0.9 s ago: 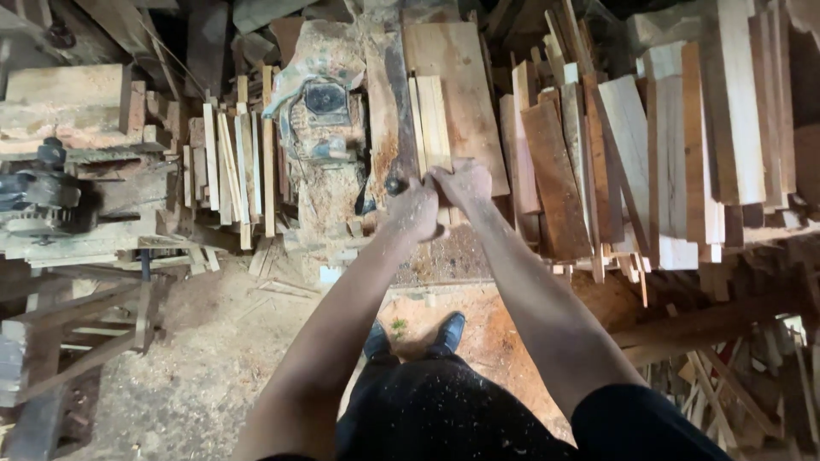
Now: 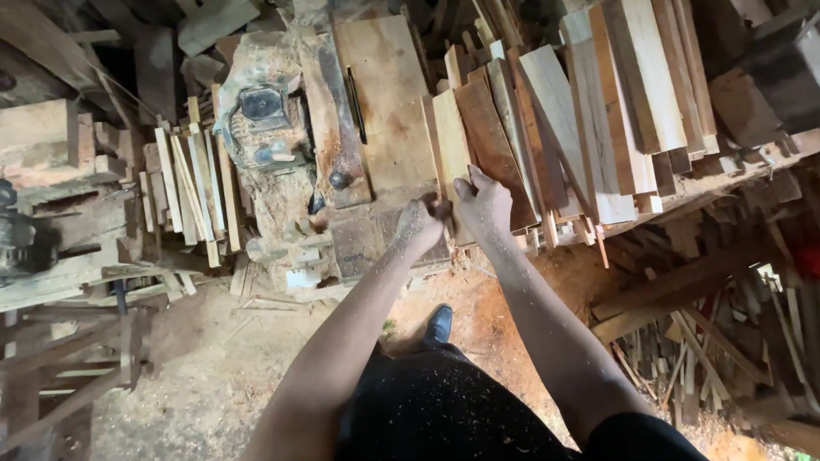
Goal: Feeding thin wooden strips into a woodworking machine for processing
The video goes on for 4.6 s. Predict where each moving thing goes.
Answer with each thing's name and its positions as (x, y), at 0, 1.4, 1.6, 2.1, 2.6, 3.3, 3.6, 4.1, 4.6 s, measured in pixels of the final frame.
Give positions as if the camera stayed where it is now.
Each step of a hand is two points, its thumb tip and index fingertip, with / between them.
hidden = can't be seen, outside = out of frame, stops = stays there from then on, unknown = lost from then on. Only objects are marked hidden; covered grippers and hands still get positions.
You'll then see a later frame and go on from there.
pale wooden board: (451, 164) (384, 194) (383, 189) (379, 170) (374, 152) (367, 125) (366, 116) (371, 149) (383, 197)
left hand: (465, 203)/(452, 198) (406, 275)/(379, 232) (403, 269)/(377, 227) (392, 252)/(372, 214) (392, 229)/(372, 190) (379, 202)/(373, 168) (374, 194)/(373, 163) (388, 221)/(371, 182) (354, 202)/(365, 227)
right hand: (456, 183)/(468, 169) (390, 187)/(392, 180) (387, 184)/(389, 176) (387, 164)/(388, 157) (386, 165)/(386, 164) (383, 155)/(386, 150) (379, 146)/(381, 141) (397, 186)/(399, 186) (398, 204)/(391, 191)

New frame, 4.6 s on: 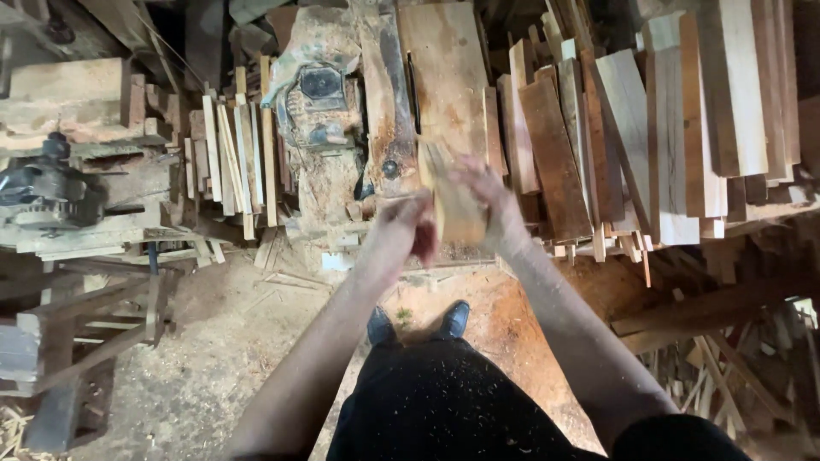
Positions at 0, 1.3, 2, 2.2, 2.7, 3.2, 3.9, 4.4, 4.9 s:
pale wooden board: (448, 192) (438, 189) (434, 171) (433, 165) (431, 149) (429, 136) (443, 198) (494, 168) (460, 179)
left hand: (424, 195)/(433, 222) (444, 276)/(430, 225) (448, 247)/(435, 198) (442, 248)/(432, 199) (450, 227)/(431, 181) (435, 212)/(426, 178) (450, 260)/(449, 254) (484, 217)/(476, 218) (438, 201)/(447, 217)
right hand: (458, 200)/(452, 186) (436, 170)/(439, 164) (428, 202)/(437, 196) (429, 192)/(440, 186) (428, 175)/(436, 172) (423, 159)/(429, 161) (446, 224)/(467, 222) (502, 187)/(508, 188) (474, 179)/(480, 167)

